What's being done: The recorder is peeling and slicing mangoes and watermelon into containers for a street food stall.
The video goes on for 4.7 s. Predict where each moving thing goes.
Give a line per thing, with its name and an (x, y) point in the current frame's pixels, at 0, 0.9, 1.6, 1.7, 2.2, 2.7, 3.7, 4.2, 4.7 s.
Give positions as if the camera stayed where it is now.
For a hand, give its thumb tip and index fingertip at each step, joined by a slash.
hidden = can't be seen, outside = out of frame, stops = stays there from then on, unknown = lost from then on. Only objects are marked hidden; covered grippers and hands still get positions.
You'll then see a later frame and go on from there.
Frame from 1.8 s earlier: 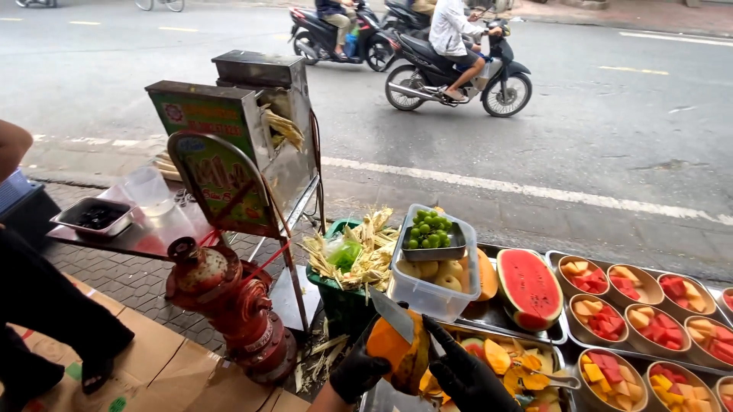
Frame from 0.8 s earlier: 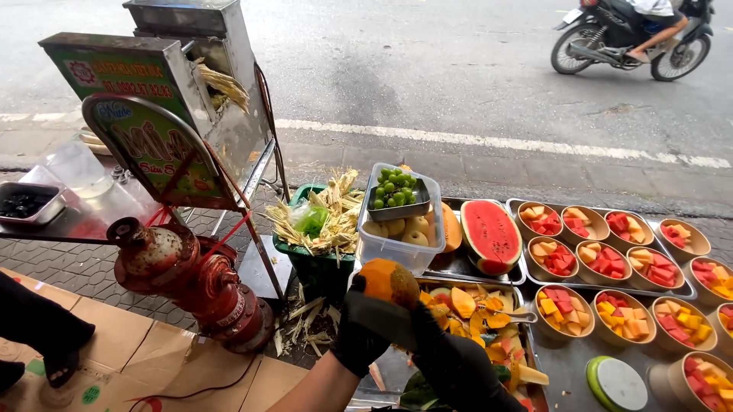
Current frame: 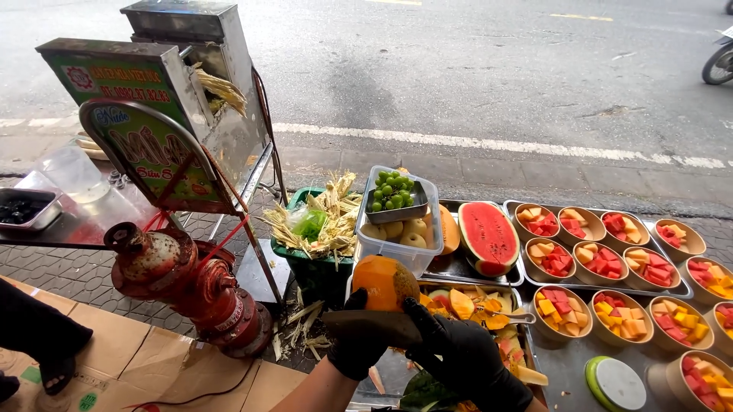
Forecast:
orange mango: (384, 286) (385, 283) (380, 279) (381, 280) (376, 282) (375, 283) (365, 295) (362, 307) (363, 301)
kitchen knife: (378, 327) (377, 317) (372, 320) (369, 318) (360, 319) (365, 325) (364, 304) (364, 290) (398, 267)
left hand: (362, 289)/(393, 280) (357, 278)/(397, 272) (352, 275)/(395, 265) (352, 273)/(393, 263) (352, 273)/(386, 261) (353, 279)/(381, 263) (356, 293)/(378, 265) (339, 304)/(374, 266) (319, 305)/(363, 269)
right hand: (412, 355)/(409, 296) (416, 336)/(409, 305) (416, 346)/(408, 294) (417, 341)/(408, 294) (413, 343)/(401, 292) (411, 356)/(402, 300) (407, 348)/(403, 288) (404, 330)/(394, 300) (429, 308)/(412, 315)

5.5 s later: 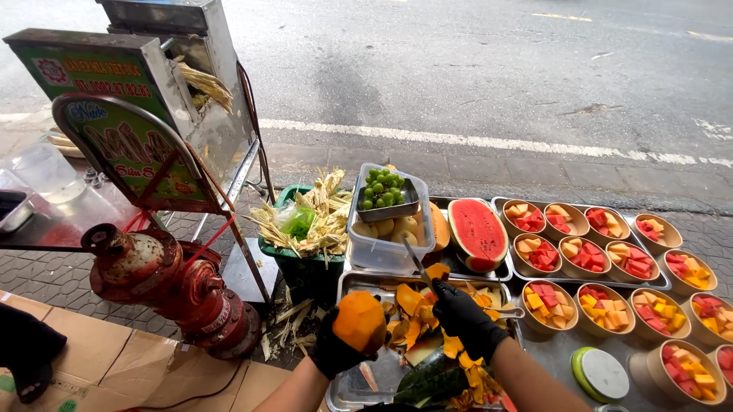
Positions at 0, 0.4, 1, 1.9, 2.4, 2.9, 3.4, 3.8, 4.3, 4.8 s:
orange mango: (360, 322) (344, 300) (367, 292) (378, 285) (375, 295) (367, 288) (360, 298) (359, 312) (365, 329) (372, 327)
kitchen knife: (421, 270) (448, 288) (368, 327) (359, 325) (361, 338) (352, 321) (354, 319) (352, 318) (358, 307) (365, 285)
left hand: (316, 284)/(355, 275) (344, 299)/(363, 288) (340, 282)/(378, 275) (355, 279)/(387, 256) (353, 285)/(391, 261) (347, 297)/(381, 259) (345, 307)/(376, 261) (335, 334)/(371, 270) (335, 345)/(367, 277) (344, 345)/(373, 285)
right hand: (438, 277)/(434, 290) (445, 283)/(443, 302) (405, 352)/(399, 299) (413, 333)/(401, 289) (411, 357)/(404, 289) (405, 351)/(394, 297) (406, 358)/(393, 297) (407, 354)/(407, 348) (409, 348)/(399, 318) (409, 328)/(402, 306)

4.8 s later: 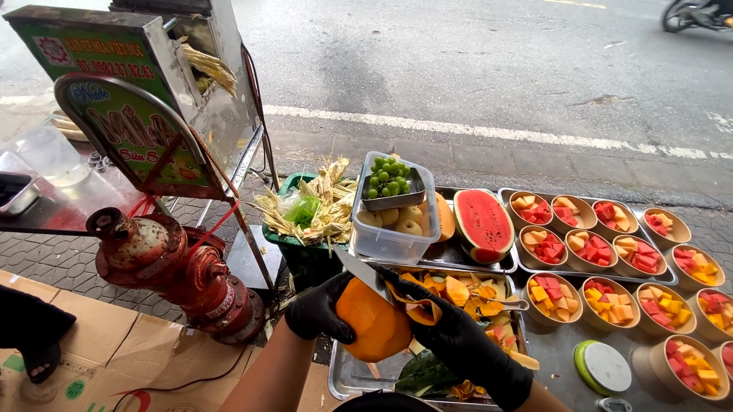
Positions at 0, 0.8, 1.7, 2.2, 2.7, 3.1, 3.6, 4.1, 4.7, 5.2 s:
orange mango: (373, 320) (371, 316) (368, 301) (379, 298) (386, 300) (384, 299) (380, 297) stops
kitchen knife: (368, 278) (359, 279) (439, 279) (372, 337) (375, 341) (377, 346) (373, 337) (372, 325) (372, 307) (375, 298)
left hand: (346, 337)/(375, 279) (349, 298)/(382, 296) (368, 308)/(375, 285) (363, 305)/(371, 280) (334, 330)/(345, 304) (333, 328)/(347, 303) (333, 319)/(347, 294) (356, 285)/(372, 263) (367, 279)/(386, 258) (368, 318)/(382, 250)
right hand: (411, 322)/(403, 301) (395, 326)/(389, 283) (449, 305)/(443, 315) (413, 356)/(406, 297) (421, 347)/(411, 303) (428, 358)/(415, 299) (424, 356)/(410, 299) (416, 358)/(412, 284) (416, 344)/(415, 293) (415, 347)/(411, 287)

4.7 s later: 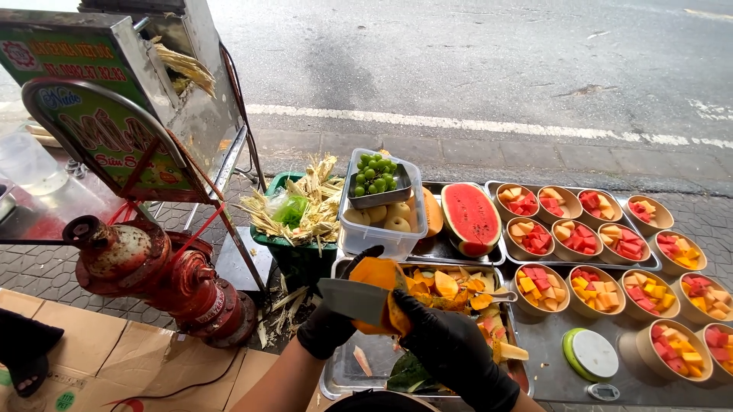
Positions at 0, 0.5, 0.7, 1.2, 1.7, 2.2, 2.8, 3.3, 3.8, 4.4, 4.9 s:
orange mango: (377, 290) (371, 288) (368, 301) (363, 313) (370, 323) (363, 294) (369, 286) (369, 281) (365, 293) (381, 298) (383, 308)
kitchen knife: (361, 302) (363, 294) (367, 292) (370, 284) (408, 286) (405, 275) (356, 322) (358, 314) (366, 314) (356, 353) (376, 294)
left hand: (355, 274)/(374, 253) (356, 314)/(369, 245) (337, 307)/(376, 253) (348, 295)/(379, 253) (355, 289)/(381, 258) (363, 294)/(386, 275) (370, 288)/(388, 274) (365, 270)/(385, 260) (364, 272)/(388, 259) (363, 287)/(394, 271) (349, 290)/(395, 289)
right hand: (406, 337)/(403, 287) (404, 340)/(399, 281) (406, 339)/(400, 283) (420, 330)/(404, 304) (423, 313)/(414, 298) (427, 313)/(420, 285) (393, 343)/(399, 302) (401, 346)/(404, 289) (414, 349)/(402, 284) (414, 372)/(405, 296) (411, 342)/(403, 302)

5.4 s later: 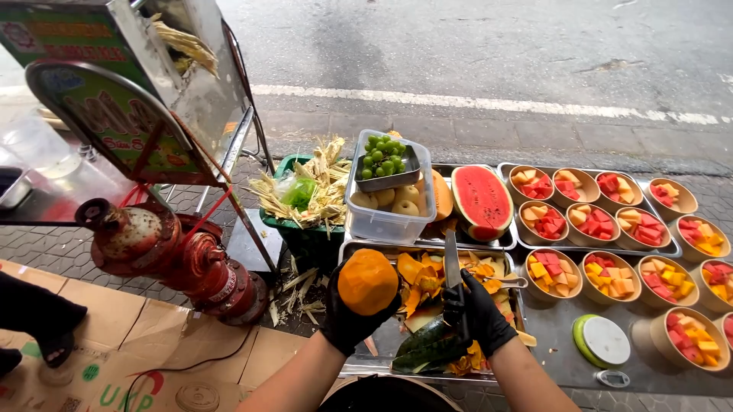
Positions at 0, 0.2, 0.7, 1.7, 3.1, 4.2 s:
orange mango: (368, 282) (368, 274) (372, 251) (376, 257) (370, 247) (366, 235)
kitchen knife: (452, 265) (445, 257) (396, 281) (367, 287) (363, 269) (382, 262)
left hand: (376, 306)/(378, 275) (399, 293)/(377, 249) (364, 236)/(381, 231) (342, 234)/(366, 227) (353, 257)/(362, 233) (354, 235)/(370, 220)
right hand: (462, 270)/(455, 296) (453, 274)/(446, 285) (453, 322)/(446, 290) (407, 319)/(412, 266) (389, 305)/(403, 263) (403, 297)/(423, 249)

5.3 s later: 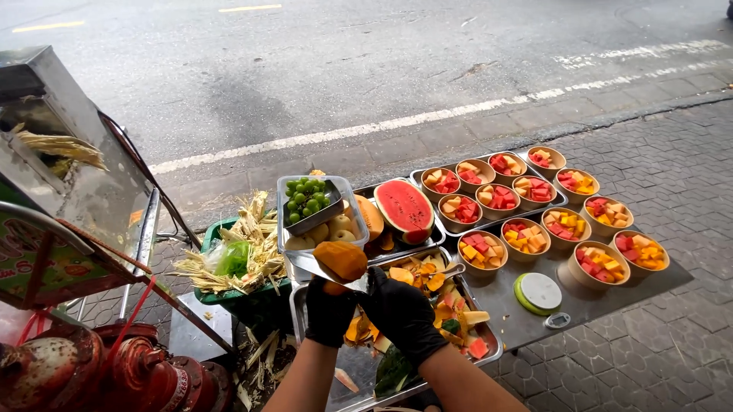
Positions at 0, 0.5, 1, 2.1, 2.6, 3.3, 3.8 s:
orange mango: (340, 263) (342, 257) (344, 262) (338, 284) (339, 283) (335, 294) (335, 329)
kitchen knife: (326, 271) (325, 260) (331, 265) (337, 284) (335, 283) (343, 293) (343, 324)
left hand: (348, 283)/(337, 261) (354, 281)/(343, 255) (353, 281)/(347, 260) (328, 286)/(337, 275) (326, 284)/(337, 273) (322, 295)/(332, 284) (319, 327)/(334, 318)
right hand: (361, 297)/(373, 268) (356, 288)/(374, 270) (358, 288)/(374, 275) (360, 293)/(362, 290) (361, 295)/(361, 289) (368, 307)/(372, 304) (368, 338)/(371, 337)

